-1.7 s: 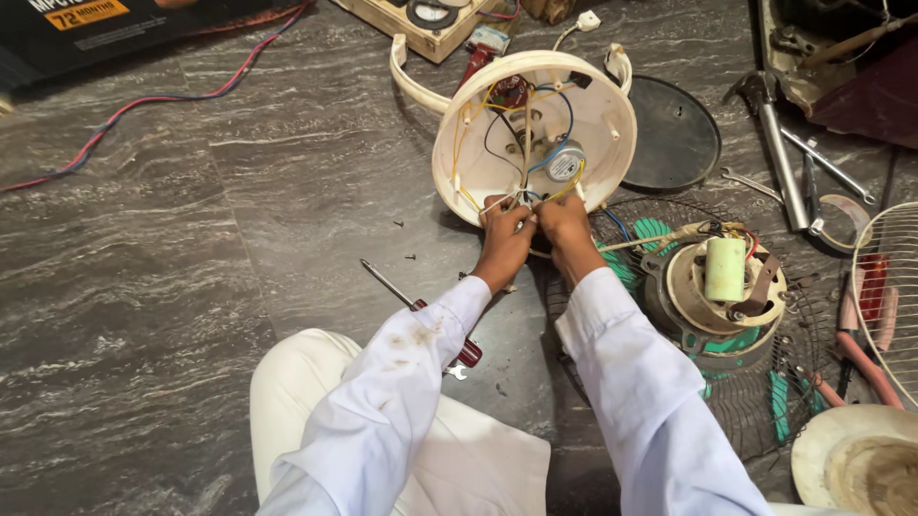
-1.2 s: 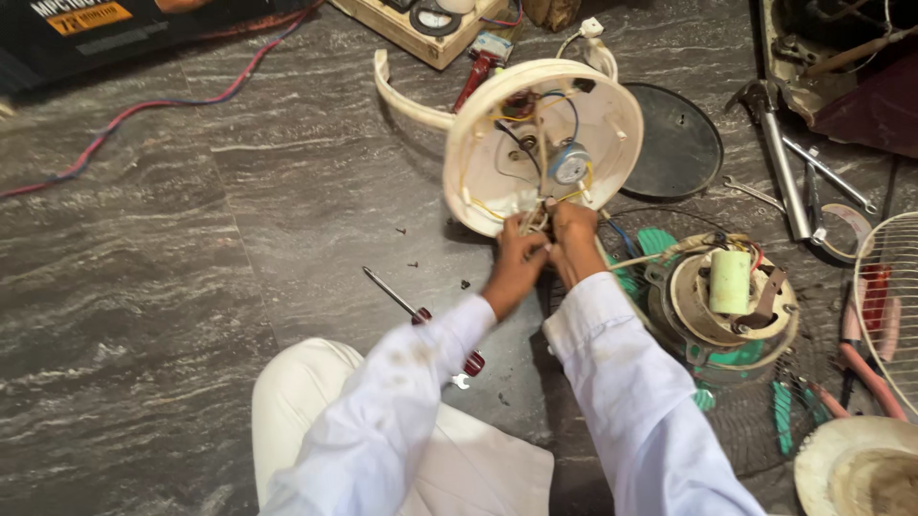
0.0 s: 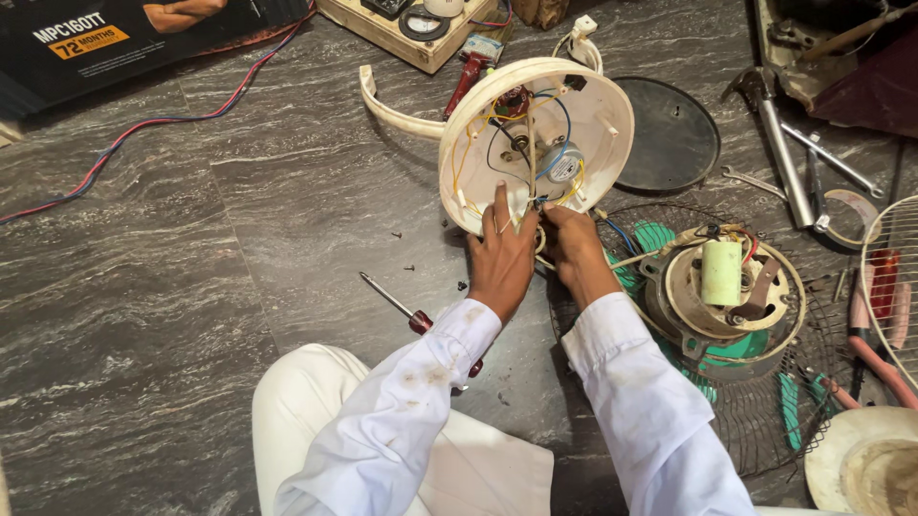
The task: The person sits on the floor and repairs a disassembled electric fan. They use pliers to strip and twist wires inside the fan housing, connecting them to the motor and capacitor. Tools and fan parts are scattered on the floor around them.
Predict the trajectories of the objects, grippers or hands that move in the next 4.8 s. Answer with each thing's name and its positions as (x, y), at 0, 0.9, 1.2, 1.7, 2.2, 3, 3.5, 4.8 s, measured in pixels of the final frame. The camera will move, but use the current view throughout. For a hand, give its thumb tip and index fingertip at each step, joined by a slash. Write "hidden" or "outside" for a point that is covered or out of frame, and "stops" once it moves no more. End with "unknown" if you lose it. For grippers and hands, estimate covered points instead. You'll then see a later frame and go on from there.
white round fan housing with wiring: (535, 146) (549, 145) (552, 145) (564, 148) (556, 147) stops
left hand: (527, 237)/(529, 214) (558, 226)/(539, 211) (565, 229)/(545, 222) (564, 228)/(561, 231) (561, 215)/(564, 237) (554, 221)/(550, 238) (553, 223)/(548, 235) (536, 220)/(540, 226)
right hand: (549, 206)/(539, 208) (560, 204)/(557, 207) (558, 207)/(554, 212) (562, 212)/(559, 223) (565, 214)/(565, 223) (560, 223)/(559, 231) (563, 219)/(561, 230) (560, 215)/(550, 219)

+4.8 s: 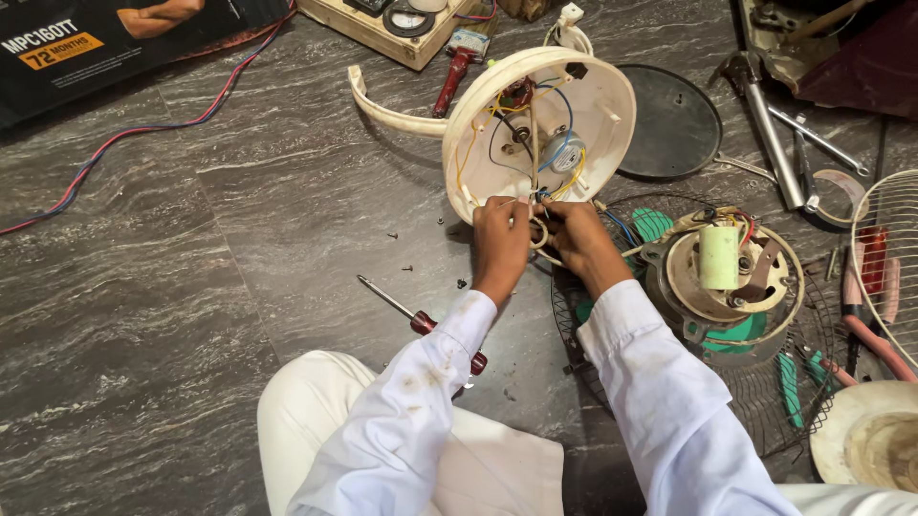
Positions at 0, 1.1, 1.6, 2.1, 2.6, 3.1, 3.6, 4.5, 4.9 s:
white round fan housing with wiring: (538, 136) (527, 144) (526, 146) (530, 145) (535, 164) (532, 151) (527, 165) stops
left hand: (525, 204)/(530, 211) (508, 217)/(499, 207) (500, 218)/(495, 208) (534, 224)/(498, 200) (541, 211)/(537, 194) (531, 196)/(530, 189) (516, 200)/(520, 208) (523, 204)/(526, 208) (534, 223)/(533, 214)
right hand: (549, 200)/(540, 204) (543, 204)/(533, 210) (545, 216)/(532, 224) (551, 232)/(557, 195) (543, 239)/(548, 211) (556, 228)/(563, 212) (553, 228)/(562, 224) (538, 241)/(538, 228) (557, 229)/(557, 221)

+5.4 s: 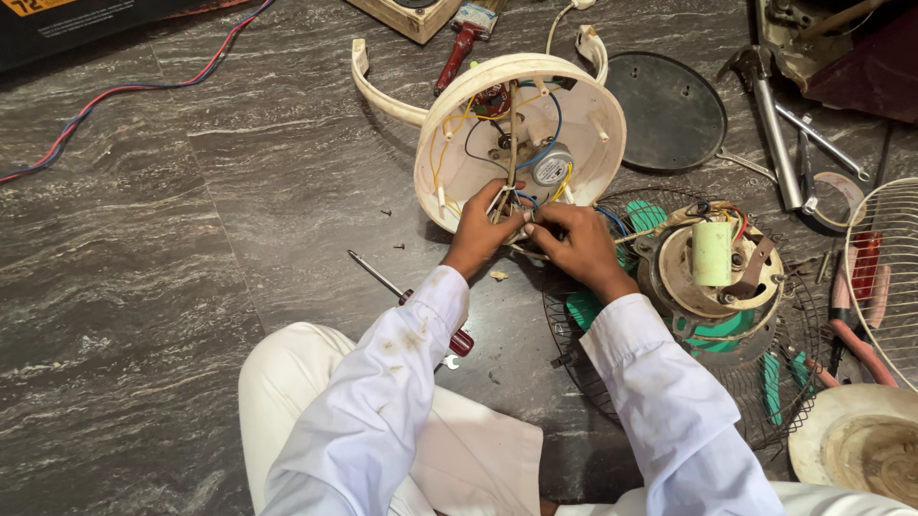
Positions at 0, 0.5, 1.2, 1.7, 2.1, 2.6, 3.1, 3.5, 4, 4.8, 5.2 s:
left hand: (528, 215)/(524, 190) (525, 207)/(521, 192) (506, 194)/(495, 182) (513, 204)/(515, 206) (507, 192)/(512, 207) (487, 178)/(513, 201) (500, 197)/(512, 191) (504, 200)/(514, 191) (492, 193)/(503, 192) (510, 204)/(508, 200) (512, 203)/(511, 194)
right hand: (529, 228)/(538, 228) (522, 229)/(531, 230) (518, 244)/(519, 234) (559, 217)/(549, 211) (551, 214)/(537, 216) (535, 240)/(529, 223) (541, 211)/(537, 209) (546, 209)/(541, 203) (524, 227)/(537, 204) (523, 220)/(525, 187) (530, 212)/(535, 206)

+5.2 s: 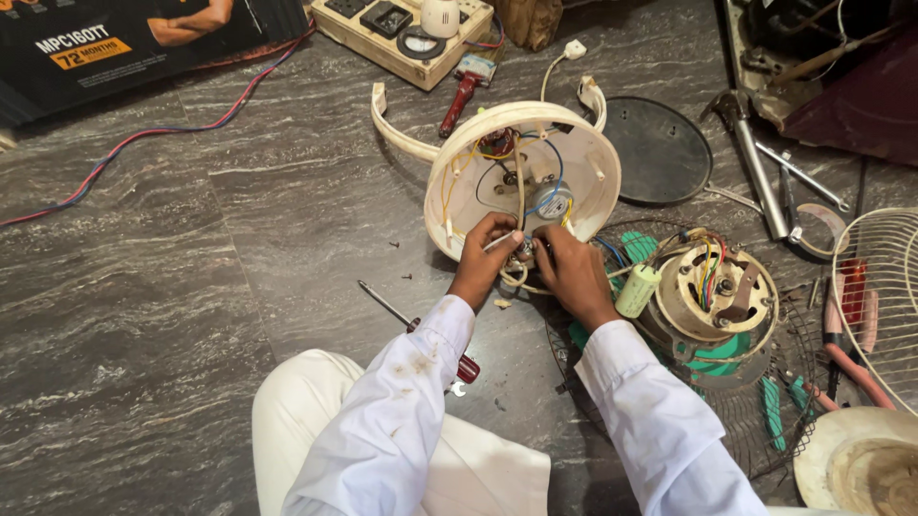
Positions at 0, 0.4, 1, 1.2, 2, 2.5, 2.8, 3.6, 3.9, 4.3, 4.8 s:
white round fan housing with wiring: (522, 188) (520, 192) (526, 187) (523, 189) (529, 181) (528, 180) (530, 178) (535, 178) (539, 177) stops
left hand: (519, 235)/(517, 226) (516, 235)/(511, 242) (507, 216)/(497, 214) (499, 199)/(473, 182) (509, 186)/(507, 162) (531, 190)/(513, 149) (530, 184)/(515, 151) (532, 182)/(524, 160) (539, 167)/(534, 156) (547, 161)/(547, 151) (560, 153)/(552, 152)
right hand: (536, 243)/(540, 237) (557, 222)/(565, 200) (558, 199)/(550, 202) (556, 196)/(550, 187) (553, 151)/(549, 141) (555, 152)/(538, 142) (542, 144)/(535, 144) (568, 148)/(549, 159) (566, 158)/(554, 182) (557, 172)/(550, 192) (541, 187)/(544, 190)

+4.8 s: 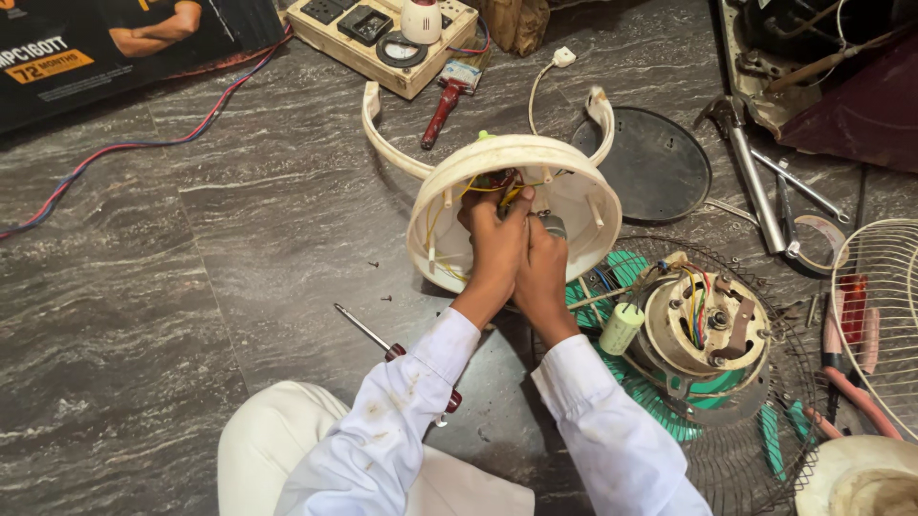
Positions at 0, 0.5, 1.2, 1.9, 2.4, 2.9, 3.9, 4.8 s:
left hand: (532, 190)/(524, 186) (535, 167)/(526, 174) (534, 182)/(520, 184) (501, 195)/(501, 194) (505, 189)/(506, 192) (535, 200)/(512, 187) (536, 193)/(535, 186) (508, 222)/(482, 215)
right hand: (511, 227)/(516, 229) (496, 243)/(507, 237) (489, 270)/(504, 261) (528, 209)/(515, 217) (544, 214)/(531, 224) (538, 222)/(526, 224) (534, 221)/(523, 221) (593, 236)/(579, 235)

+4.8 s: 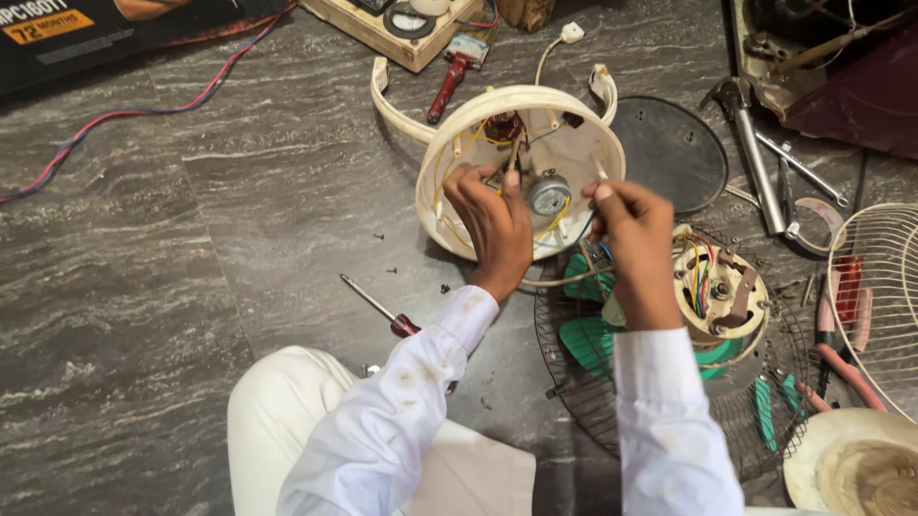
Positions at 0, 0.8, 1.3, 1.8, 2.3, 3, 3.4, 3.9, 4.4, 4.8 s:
white round fan housing with wiring: (519, 175) (538, 179) (538, 176) (533, 185) (524, 193) (583, 203) stops
fan motor with green blades and black grille: (697, 307) (697, 307) (697, 307) (697, 307) (697, 307) (693, 329) (707, 328) (707, 273) (768, 279) outside
teal-handled wire stripper pliers: (775, 396) (775, 396) (775, 396) (775, 396) (775, 396) (775, 396) (775, 396) (779, 400) (853, 311) (757, 242)
left hand: (520, 174)/(495, 169) (525, 215)/(509, 190) (527, 200)/(521, 214) (533, 237)/(521, 230) (532, 234)/(512, 241) (839, 515)/(899, 431) outside/(857, 423) (828, 393)/(845, 308) (860, 343)/(835, 301) (795, 265)/(775, 279)
right hand: (600, 191)/(587, 192) (590, 197)/(582, 147) (524, 237)/(525, 216) (529, 242)/(532, 237) (526, 274)/(534, 240) (812, 344)/(839, 333) (840, 323)/(851, 318) (803, 405)/(820, 358) (889, 293)/(892, 283) (809, 299)/(814, 249)

